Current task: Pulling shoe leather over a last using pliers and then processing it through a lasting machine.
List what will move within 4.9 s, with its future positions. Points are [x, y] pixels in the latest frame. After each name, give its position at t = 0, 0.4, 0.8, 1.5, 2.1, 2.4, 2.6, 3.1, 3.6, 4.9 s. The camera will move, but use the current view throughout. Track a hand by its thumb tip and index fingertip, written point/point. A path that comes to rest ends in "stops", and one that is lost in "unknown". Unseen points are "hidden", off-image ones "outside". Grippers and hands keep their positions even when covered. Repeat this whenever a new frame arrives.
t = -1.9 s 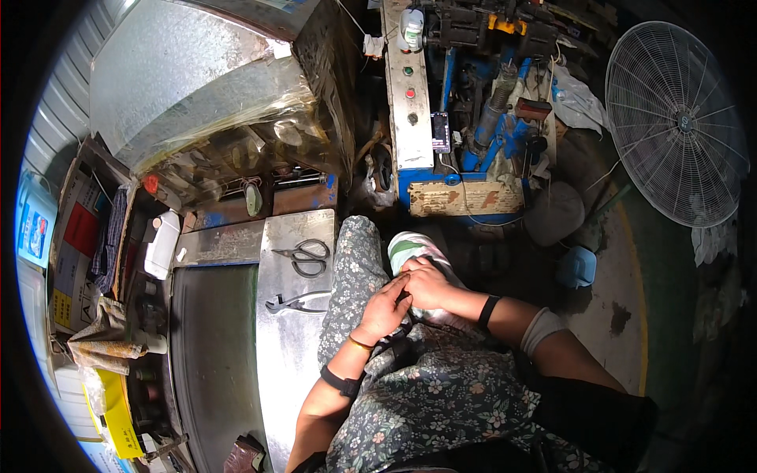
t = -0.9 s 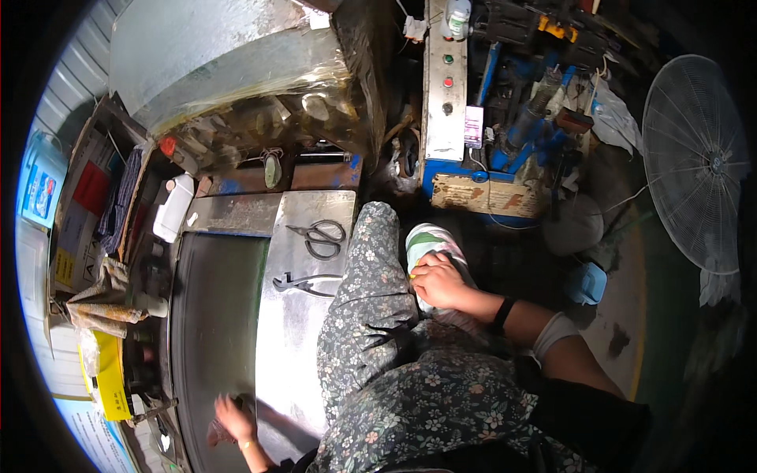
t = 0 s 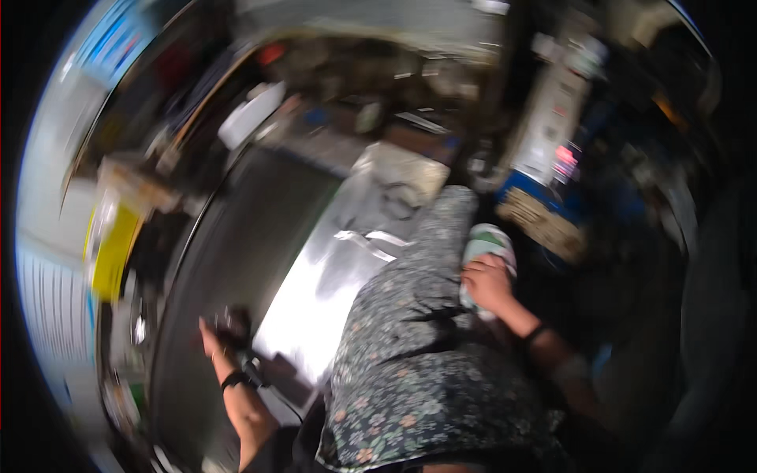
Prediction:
brown leather shoe on a last: [233, 330] [239, 269] [254, 271] [526, 364] [521, 332] [522, 318] [520, 313] [483, 289] [460, 289] [462, 270]
left hand: [207, 318]/[223, 313] [236, 283]/[231, 296] [250, 278]/[260, 271] [403, 244]/[433, 267] [441, 229]/[460, 241] [457, 241]/[468, 252] [464, 239]/[474, 248] [449, 235]/[449, 215] [445, 246]/[442, 228] [394, 220]/[419, 216]
right hand: [468, 281]/[467, 279] [462, 282]/[464, 280] [469, 264]/[466, 261] [475, 295]/[477, 290] [456, 304]/[462, 264] [464, 310]/[470, 277] [464, 301]/[475, 280] [470, 266]/[461, 267] [451, 262]/[456, 269] [426, 264]/[441, 218]

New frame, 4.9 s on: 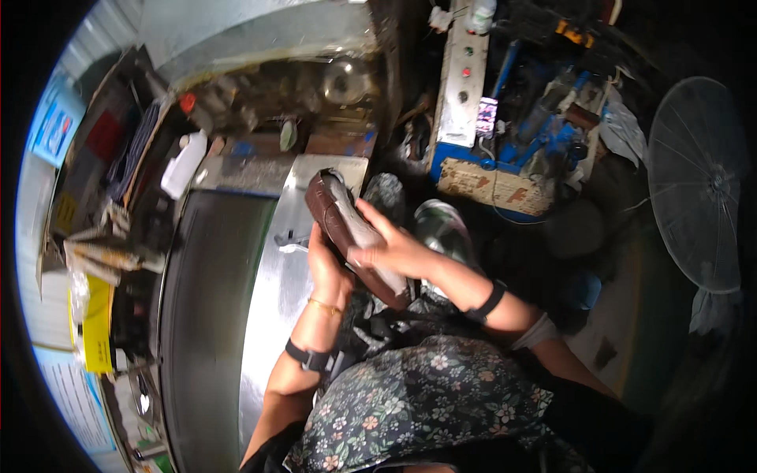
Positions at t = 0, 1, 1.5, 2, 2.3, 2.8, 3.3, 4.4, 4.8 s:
brown leather shoe on a last: [355, 236] [576, 65] [575, 66] [569, 47] [573, 43] [574, 40] [576, 43] [580, 46] [577, 50]
left hand: [321, 221]/[345, 212] [390, 287]/[392, 278] [393, 276]/[394, 271] [395, 274]/[396, 269] [391, 274]/[393, 268] [390, 277]/[392, 271] stops
right hand: [360, 252]/[365, 206] [570, 91]/[575, 69] [559, 94]/[570, 70] [557, 66]/[566, 46] [562, 61]/[571, 42] [565, 56]/[573, 38] [567, 56]/[574, 37] [574, 49]/[585, 33] [572, 63]/[589, 47]

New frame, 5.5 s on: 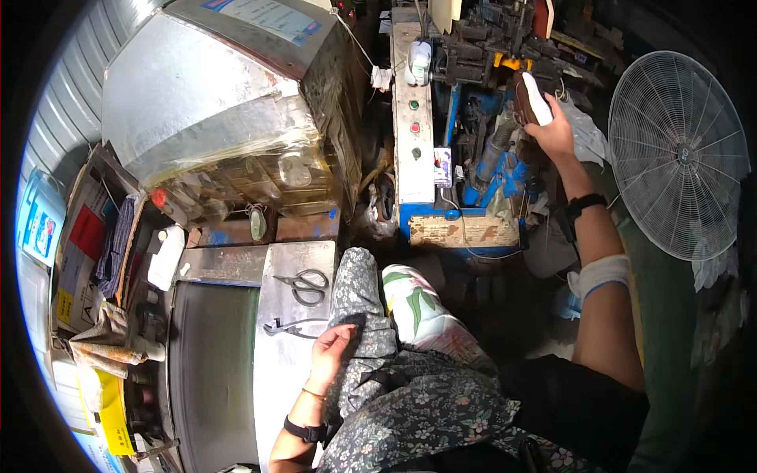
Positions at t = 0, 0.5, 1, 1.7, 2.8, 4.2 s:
brown leather shoe on a last: [532, 102] [370, 346] [284, 246] [299, 210] stops
brown leather shoe on a last: hidden hidden hidden hidden [359, 330] [375, 346]
left hand: [348, 333]/[354, 328] [308, 321]/[367, 337] [287, 244]/[285, 241] [233, 398]/[213, 392] [339, 360]/[312, 319] [358, 321]/[346, 301]
right hand: [532, 127]/[546, 95] [428, 338]/[410, 340] [403, 328]/[394, 317] [401, 335]/[396, 330] [356, 296]/[353, 260] [382, 317]/[377, 336]

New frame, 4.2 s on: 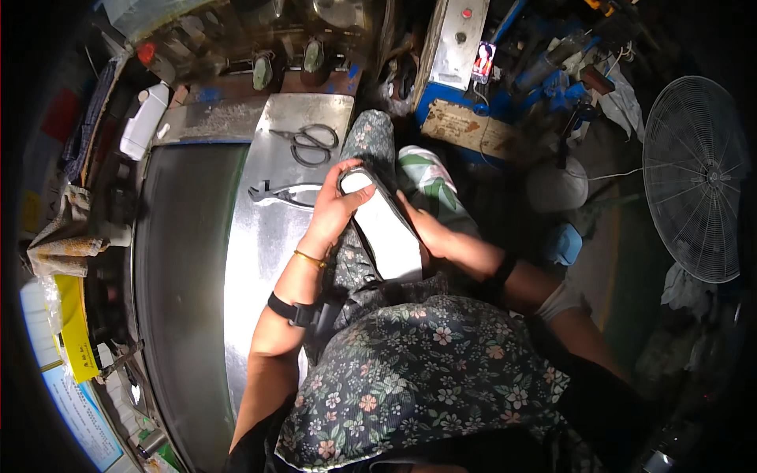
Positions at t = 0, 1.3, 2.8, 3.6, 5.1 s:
brown leather shoe on a last: [383, 227] [371, 209] [398, 262] [398, 247] [359, 265]
metal lasting pliers: [279, 195] [279, 195] [427, 255] [405, 266] [342, 141]
left hand: [373, 192]/[361, 165] [394, 243]/[343, 186] [375, 268]/[361, 268] [378, 277]/[369, 246] [344, 323]/[292, 260]
right hand: [397, 194]/[382, 217] [379, 198]/[387, 182] [460, 278]/[456, 281] [431, 281]/[437, 275] [358, 174]/[373, 179]

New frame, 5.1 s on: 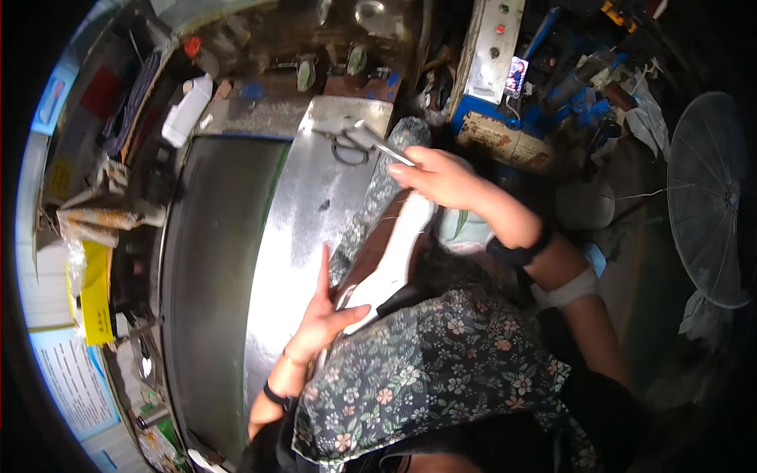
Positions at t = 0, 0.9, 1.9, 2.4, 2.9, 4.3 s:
brown leather shoe on a last: [388, 258] [498, 140] [624, 59] [622, 56] [615, 32] [618, 27]
metal lasting pliers: [381, 143] [327, 180] stops
left hand: [368, 310]/[326, 249] [413, 302]/[428, 247] [405, 257]/[400, 238] [404, 249]/[403, 234] [398, 241]/[401, 234] [393, 234]/[397, 232]
right hand: [394, 174]/[407, 180] [513, 165]/[510, 120] [618, 61]/[624, 49] [613, 79]/[622, 56] [604, 50]/[615, 33] [614, 36]/[623, 18]

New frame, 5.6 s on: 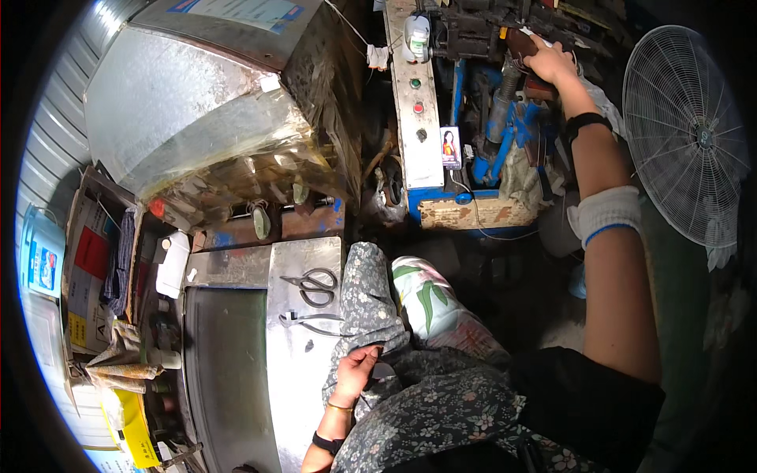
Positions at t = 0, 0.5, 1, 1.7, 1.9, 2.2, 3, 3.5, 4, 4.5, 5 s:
brown leather shoe on a last: [525, 46] [540, 72] [397, 263] [247, 273] [223, 234] [256, 220] [237, 222] stops
left hand: [376, 353]/[380, 350] [376, 351]/[379, 346] [307, 317]/[353, 320] [242, 285]/[235, 277] [234, 246]/[207, 240] [265, 218]/[247, 213] [347, 322]/[347, 310] [392, 345]/[393, 340] stops
right hand: [527, 59]/[534, 32] [537, 99]/[548, 65] [441, 303]/[428, 265] [414, 311]/[407, 302] [416, 314]/[411, 309] [417, 317]/[411, 310] [408, 312]/[403, 308] stops

